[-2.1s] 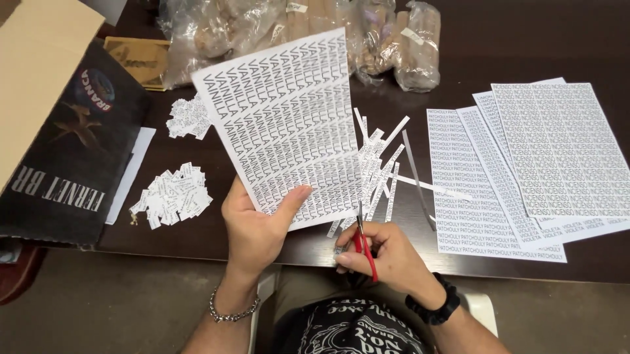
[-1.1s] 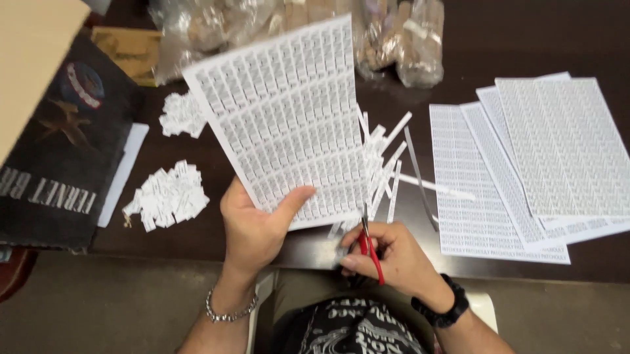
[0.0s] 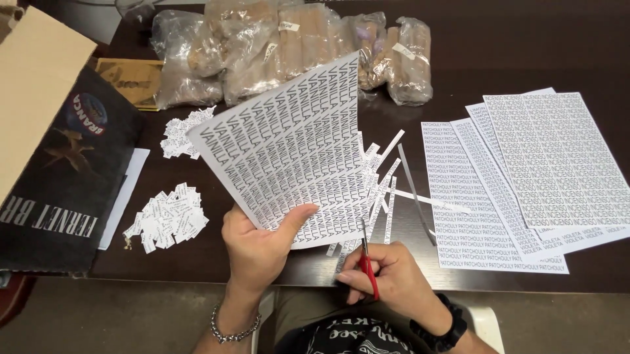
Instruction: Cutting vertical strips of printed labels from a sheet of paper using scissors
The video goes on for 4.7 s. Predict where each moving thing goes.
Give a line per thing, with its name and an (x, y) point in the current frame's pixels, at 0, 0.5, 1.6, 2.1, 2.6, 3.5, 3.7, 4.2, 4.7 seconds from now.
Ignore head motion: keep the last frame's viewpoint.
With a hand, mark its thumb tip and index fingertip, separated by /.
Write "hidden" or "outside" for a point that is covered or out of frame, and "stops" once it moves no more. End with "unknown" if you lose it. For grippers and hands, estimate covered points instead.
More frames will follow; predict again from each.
VAINILLA label sheet: (295, 157) (304, 170) (310, 163) (311, 163) (308, 165) (311, 179) (313, 182) (315, 188) (317, 197)
left hand: (312, 209)/(291, 191) (318, 213)/(300, 195) (323, 212)/(299, 184) (322, 212)/(297, 182) (322, 217)/(294, 181) (325, 228)/(300, 194) (326, 230)/(300, 197) (327, 235)/(301, 202) (329, 240)/(306, 204)
right hand: (336, 278)/(342, 279) (339, 277)/(343, 276) (343, 269)/(347, 273) (341, 267)/(344, 272) (339, 266)/(343, 272) (341, 269)/(341, 268) (341, 270)/(338, 268) (336, 280)/(338, 263) (339, 268)/(341, 261)

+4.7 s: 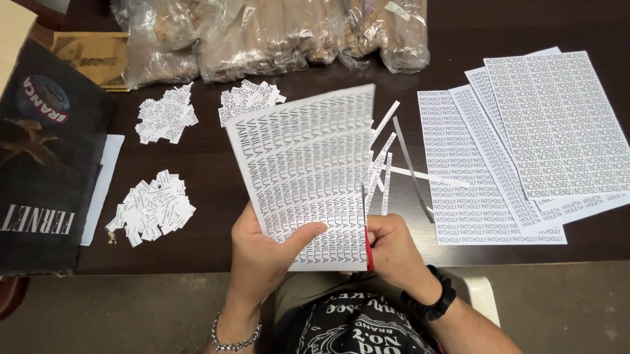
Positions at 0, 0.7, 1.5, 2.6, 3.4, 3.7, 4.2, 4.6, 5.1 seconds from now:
VAINILLA label sheet: (307, 181) (314, 195) (308, 196) (312, 211) (307, 213) (308, 213) (309, 220) (305, 222) (310, 236)
left hand: (322, 226)/(295, 189) (323, 234)/(301, 196) (299, 198)/(290, 173) (318, 214)/(297, 192) (315, 215)/(292, 198) (314, 215)/(297, 191) (319, 221)/(293, 202) (320, 224)/(299, 197) (322, 232)/(303, 199)
right hand: (334, 253)/(335, 245) (333, 245)/(342, 248) (331, 252)/(354, 259) (330, 259)/(333, 252) (330, 254)/(347, 261) (328, 261)/(325, 251) (329, 256)/(356, 261) (324, 251)/(340, 248) (329, 253)/(337, 251)

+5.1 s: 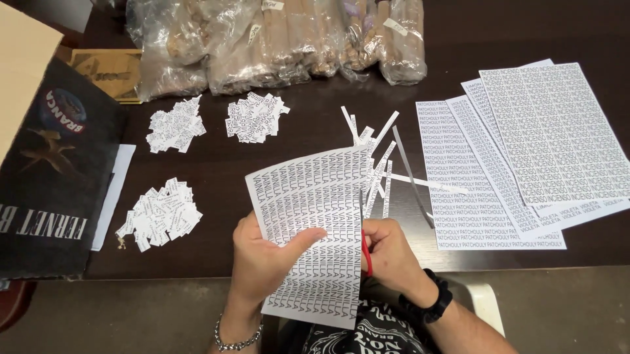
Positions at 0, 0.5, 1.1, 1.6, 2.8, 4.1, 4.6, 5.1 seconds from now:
VAINILLA label sheet: (313, 238) (313, 245) (315, 243) (315, 240) (320, 252) (311, 233) (322, 198) (250, 141)
red-handled scissors: (363, 235) (364, 235) (364, 235) (362, 231) (366, 232) (367, 195) (390, 197) (352, 244)
left hand: (324, 234)/(306, 202) (325, 238)/(308, 210) (304, 224)/(297, 208) (308, 204)/(285, 236) (316, 218)/(274, 248) (303, 201)/(290, 217) (332, 221)/(316, 207) (266, 178)/(248, 171)
right hand: (332, 255)/(339, 254) (330, 254)/(336, 251) (334, 247)/(360, 261) (331, 252)/(362, 257) (330, 252)/(334, 246) (341, 204)/(344, 209) (356, 206)/(367, 192) (330, 274)/(327, 260)

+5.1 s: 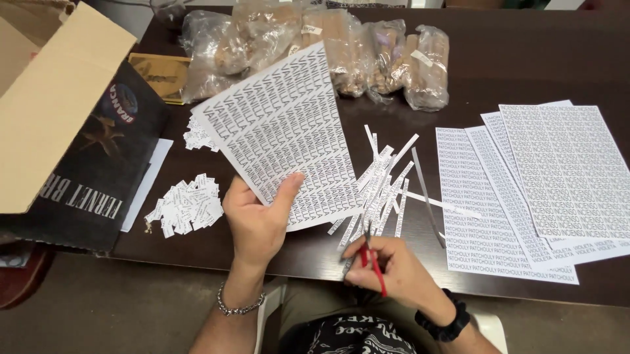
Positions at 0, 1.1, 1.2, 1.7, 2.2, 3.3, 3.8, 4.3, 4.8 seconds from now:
VAINILLA label sheet: (287, 143) (309, 153) (310, 153) (308, 143) (313, 148) (322, 156) (325, 160) (328, 165) (331, 173)
left hand: (297, 178)/(282, 170) (318, 188)/(301, 174) (319, 187)/(300, 182) (319, 181)/(296, 161) (319, 191)/(291, 172) (337, 199)/(306, 173) (340, 202)/(310, 170) (339, 206)/(311, 171) (342, 211)/(313, 172)
right hand: (344, 277)/(342, 265) (344, 264)/(346, 261) (343, 263)/(345, 263) stops

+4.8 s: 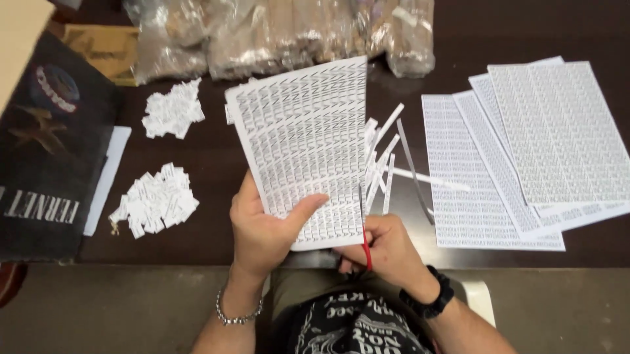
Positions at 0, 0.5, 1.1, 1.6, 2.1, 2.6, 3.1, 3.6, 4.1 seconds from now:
VAINILLA label sheet: (308, 155) (309, 159) (313, 168) (314, 180) (313, 188) (312, 192) (313, 191) (311, 194) (311, 203)
VAINILLA label strip: hidden hidden hidden (368, 228) (366, 230) (368, 234) (369, 235) (368, 240) (374, 242)
left hand: (322, 197)/(288, 155) (325, 201)/(292, 158) (326, 208)/(295, 168) (327, 215)/(300, 174) (326, 221)/(301, 182) (326, 223)/(301, 185) (324, 225)/(295, 186) (322, 226)/(297, 188) (309, 227)/(298, 189)
right hand: (331, 246)/(332, 251) (334, 245)/(336, 251) (330, 257)/(338, 253) (330, 247)/(326, 229) (327, 244)/(326, 237) (331, 243)/(331, 242) (328, 243)/(323, 229) (330, 238)/(329, 244) (330, 241)/(325, 227)

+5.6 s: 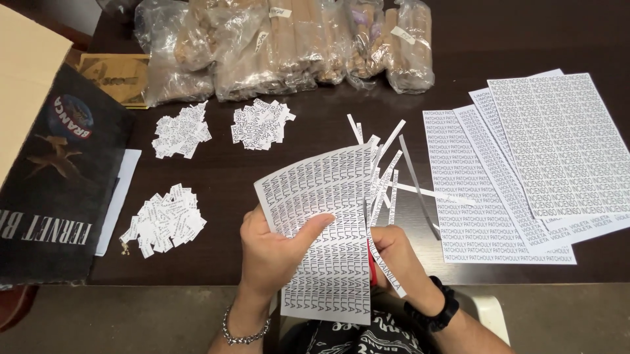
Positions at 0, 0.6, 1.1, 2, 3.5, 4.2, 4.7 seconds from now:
VAINILLA label sheet: (323, 236) (321, 243) (318, 253) (315, 261) (316, 269) (290, 212) (328, 221)
red-handled scissors: (370, 244) (368, 243) (367, 242) (363, 239) (363, 223) (472, 57) (392, 210)
VAINILLA label strip: (380, 259) (379, 264) (381, 272) (377, 270) (379, 262) (366, 235) (366, 235)
left hand: (328, 221)/(308, 201) (329, 224)/(313, 199) (331, 232)/(313, 200) (329, 239)/(311, 207) (329, 244)/(317, 215) (304, 218)/(276, 204) (339, 232)/(319, 202)
right hand: (356, 254)/(373, 279) (339, 256)/(343, 259) (337, 254)/(335, 256) (343, 255)/(335, 257) (333, 237)/(331, 239) (410, 76)/(439, 40) (349, 222)/(364, 207)

